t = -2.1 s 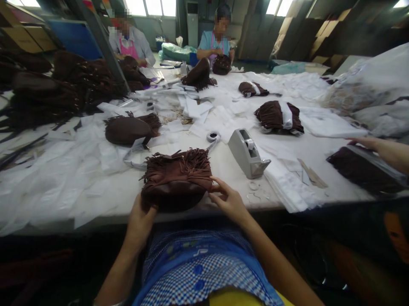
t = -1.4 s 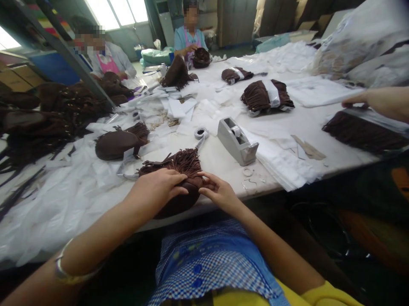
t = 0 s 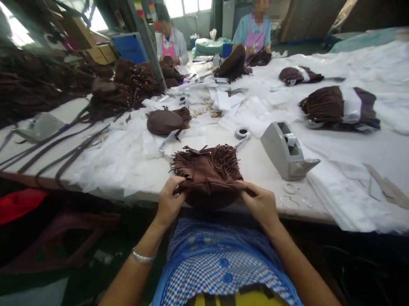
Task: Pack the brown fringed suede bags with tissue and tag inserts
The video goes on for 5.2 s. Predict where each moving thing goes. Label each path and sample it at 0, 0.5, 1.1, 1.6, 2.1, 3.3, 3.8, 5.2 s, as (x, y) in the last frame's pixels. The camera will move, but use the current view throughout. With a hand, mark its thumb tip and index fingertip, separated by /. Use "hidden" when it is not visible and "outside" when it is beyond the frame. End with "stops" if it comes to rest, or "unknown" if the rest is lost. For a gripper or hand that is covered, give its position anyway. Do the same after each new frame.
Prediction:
left hand: (189, 187)/(186, 181) (185, 197)/(181, 185) (169, 175)/(167, 171) (202, 199)/(202, 185) (195, 192)/(202, 188) (201, 205)/(214, 194) (202, 206)/(216, 196) (184, 190)/(187, 195)
right hand: (239, 189)/(234, 181) (231, 192)/(229, 177) (223, 192)/(217, 179) (215, 198)/(212, 184) (230, 185)/(221, 180) (241, 189)/(238, 193) (244, 184)/(242, 191) (198, 185)/(195, 167)

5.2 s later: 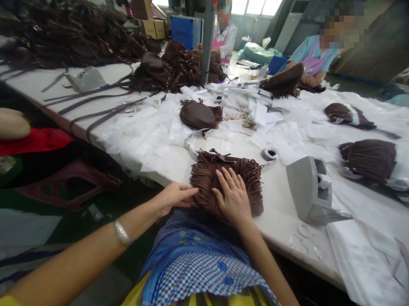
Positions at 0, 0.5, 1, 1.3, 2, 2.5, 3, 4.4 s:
brown fringed suede bag: (224, 183) (225, 182) (227, 184) (224, 184) (228, 182) (224, 185) (240, 177) (234, 174)
left hand: (202, 189)/(200, 193) (196, 192)/(195, 187) (195, 190)/(203, 179) (191, 196)/(195, 195) (215, 205)/(225, 196) (203, 207)/(216, 206) (235, 165)/(246, 166) (246, 157)/(238, 165)
right hand: (215, 189)/(217, 170) (216, 186)/(222, 171) (216, 185)/(218, 172) (230, 181)/(228, 167) (230, 181)/(224, 171) (252, 183)/(248, 173) (269, 182)/(267, 185) (266, 169)/(266, 165)

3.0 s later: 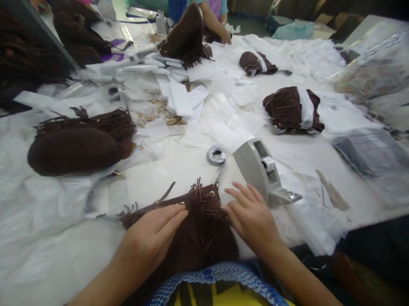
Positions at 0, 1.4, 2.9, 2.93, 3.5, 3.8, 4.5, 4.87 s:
brown fringed suede bag: (189, 236) (177, 240) (170, 243) (169, 243) (174, 243) (182, 242) (177, 237) (175, 236)
left hand: (173, 226)/(188, 214) (181, 201)/(179, 211) (169, 197)/(173, 202) (172, 199)/(174, 205) (163, 209)/(180, 202) (172, 206)/(180, 192) (206, 195)/(209, 199) (207, 196)/(207, 202)
right hand: (224, 207)/(224, 208) (214, 194)/(212, 185) (179, 224)/(162, 226) (179, 228)/(162, 229) (211, 214)/(198, 208) (213, 192)/(204, 181) (216, 210)/(207, 211) (219, 209)/(209, 212)

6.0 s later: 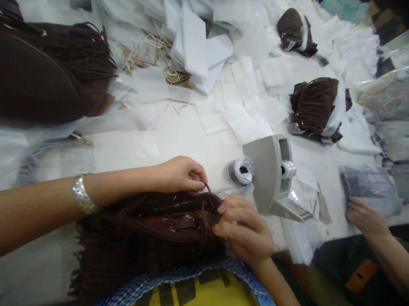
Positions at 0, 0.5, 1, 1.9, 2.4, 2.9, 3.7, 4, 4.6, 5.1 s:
brown fringed suede bag: (153, 244) (154, 245) (154, 243) (158, 237) (158, 235) (154, 240) (149, 279) (151, 273) (154, 254) (151, 286)
left hand: (204, 186)/(206, 188) (198, 199)/(205, 201) (186, 198)/(197, 187) (165, 199)/(168, 190) (127, 172)/(130, 172) (116, 212)/(114, 187) (115, 286)/(123, 252) (161, 235)/(151, 218) (158, 241)/(160, 223) (152, 254)/(157, 226)
right hand: (226, 228)/(214, 230) (207, 213)/(206, 208) (206, 226)/(210, 217) (207, 203)/(209, 195) (206, 192)/(205, 168) (203, 185)/(205, 184) (170, 243)/(147, 233) (176, 201)/(160, 196) (148, 82)/(137, 73) (192, 251)/(189, 241)

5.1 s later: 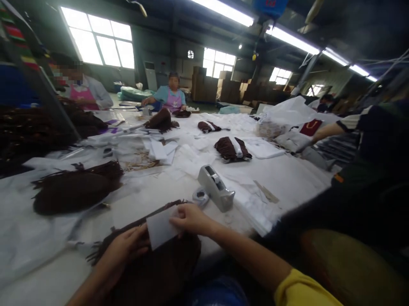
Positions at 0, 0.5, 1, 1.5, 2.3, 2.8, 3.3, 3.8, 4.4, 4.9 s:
brown fringed suede bag: (153, 259) (155, 269) (153, 275) (154, 282) (154, 287) (152, 285) (152, 284) (154, 285) (151, 281) (149, 278)
small white tissue sheet: (163, 227) (150, 261) (150, 250) (150, 262) (151, 266) (153, 256) (153, 254) (150, 266) stops
left hand: (151, 223)/(153, 227) (150, 222)/(151, 231) (160, 243)/(160, 247) (137, 259)/(137, 260) (152, 257)/(152, 255) (152, 268)/(149, 248) (158, 273)/(155, 247) (150, 267)/(153, 258) (157, 266)/(155, 264) (159, 266)/(155, 263)
right hand: (169, 220)/(169, 222) (160, 247)/(164, 249) (155, 236)/(155, 249) (152, 249)/(152, 260) (163, 252)/(157, 257) (148, 262)/(157, 266) (152, 258)/(154, 267) (153, 257)/(150, 264) (224, 185)/(224, 187) (234, 188)/(233, 191)

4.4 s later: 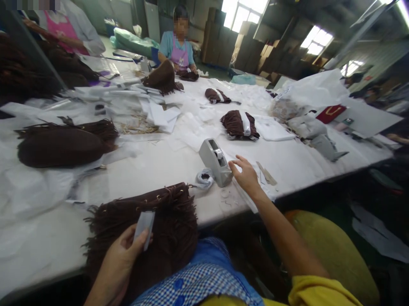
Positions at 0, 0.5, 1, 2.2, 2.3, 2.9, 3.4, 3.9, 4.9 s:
brown fringed suede bag: (146, 240) (143, 238) (145, 235) (142, 242) (142, 244) (145, 236) (141, 233) (143, 235) (140, 244)
piece of clear tape: hidden (230, 170) (217, 190) hidden hidden hidden hidden hidden hidden
piece of clear tape: hidden hidden hidden hidden hidden hidden hidden (230, 172) (147, 223)
left hand: (151, 229)/(150, 225) (153, 229)/(150, 225) (152, 229)/(150, 224) (149, 231)/(151, 225) (149, 232)/(151, 226) (147, 228)/(141, 225) (149, 229)/(143, 223) (150, 229)/(143, 223) (147, 237)/(143, 225)
right hand: (228, 162)/(227, 164) (239, 167)/(236, 169) (216, 188)/(215, 191) (157, 221)/(147, 193) (157, 223)/(145, 196) (165, 154)/(164, 154) (228, 160)/(225, 167) (235, 174)/(234, 175) (145, 236)/(144, 202)

